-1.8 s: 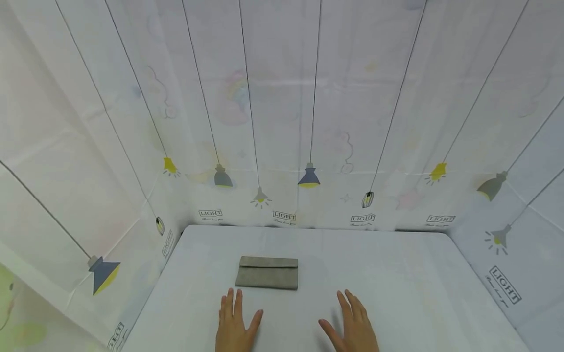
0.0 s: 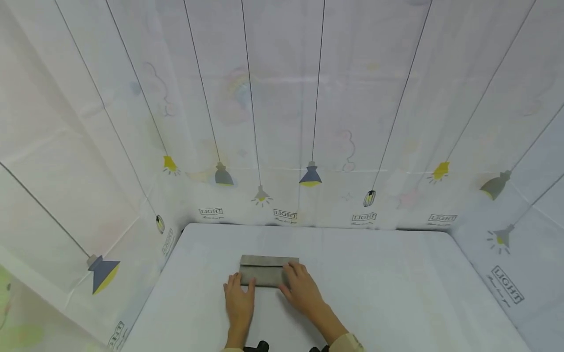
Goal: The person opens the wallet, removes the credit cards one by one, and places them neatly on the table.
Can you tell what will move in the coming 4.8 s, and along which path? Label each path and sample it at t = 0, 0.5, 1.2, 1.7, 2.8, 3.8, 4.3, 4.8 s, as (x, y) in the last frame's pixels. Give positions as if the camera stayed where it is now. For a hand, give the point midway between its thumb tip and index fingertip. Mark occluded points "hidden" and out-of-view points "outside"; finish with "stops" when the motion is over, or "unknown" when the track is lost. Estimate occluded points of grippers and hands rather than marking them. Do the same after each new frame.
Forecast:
right hand: (288, 272) (283, 265) (281, 263) (279, 261) (283, 259) (282, 255) (284, 257) (290, 252)

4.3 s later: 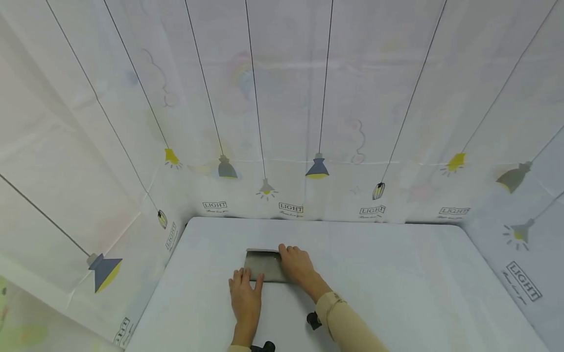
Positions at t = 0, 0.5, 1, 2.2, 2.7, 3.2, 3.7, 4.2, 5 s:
gray folding wallet: (273, 267) (273, 266) (274, 265) (277, 264) (277, 265) (276, 265) (275, 272) (275, 277) (275, 279)
left hand: (263, 270) (263, 270) (264, 270) (257, 259) (253, 252) (250, 266) (248, 292) (261, 294) (263, 296)
right hand: (290, 252) (296, 247) (309, 251) (310, 252) (310, 251) (308, 253) stops

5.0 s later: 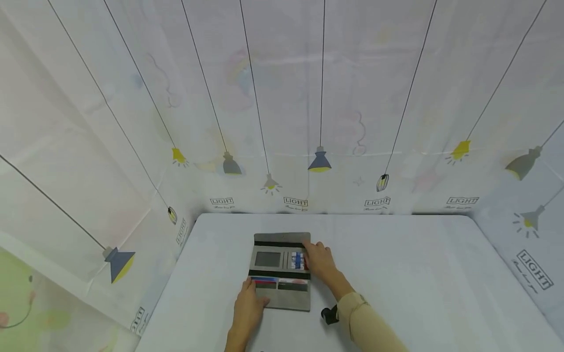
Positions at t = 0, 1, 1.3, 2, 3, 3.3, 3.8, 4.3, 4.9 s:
right hand: (309, 246) (303, 278) (305, 284) stops

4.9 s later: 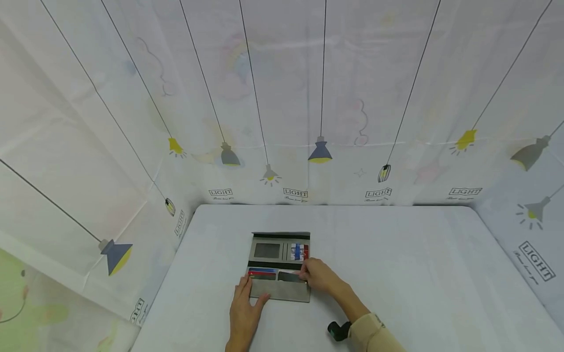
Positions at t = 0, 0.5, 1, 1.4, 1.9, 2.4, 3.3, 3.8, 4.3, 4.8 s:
black credit card: (292, 278) (292, 277) (293, 277) (293, 276) (293, 274) (294, 273) (302, 264) (314, 258) (322, 253) (330, 240)
right hand: (307, 274) (307, 273) (309, 266) (307, 272) (308, 269) (307, 267) (316, 262) (330, 257) (339, 252) (346, 240)

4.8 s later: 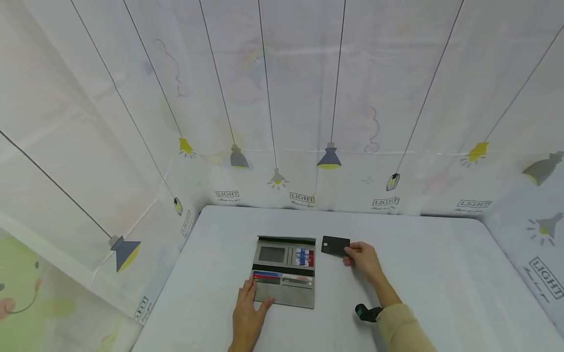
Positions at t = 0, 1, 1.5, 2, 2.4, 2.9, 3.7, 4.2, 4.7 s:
black credit card: (336, 246) (332, 231) stops
right hand: (352, 246) (348, 232) (348, 231) (349, 231) (350, 231) (349, 232) (349, 231) (348, 233) (339, 242)

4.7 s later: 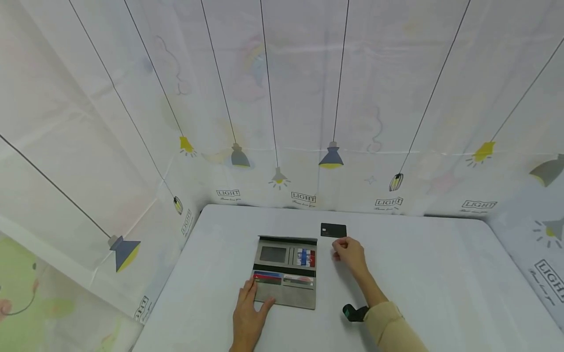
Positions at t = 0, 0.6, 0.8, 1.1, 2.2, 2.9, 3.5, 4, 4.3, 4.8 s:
right hand: (340, 243) (329, 256) (325, 263) (322, 271) (315, 280) stops

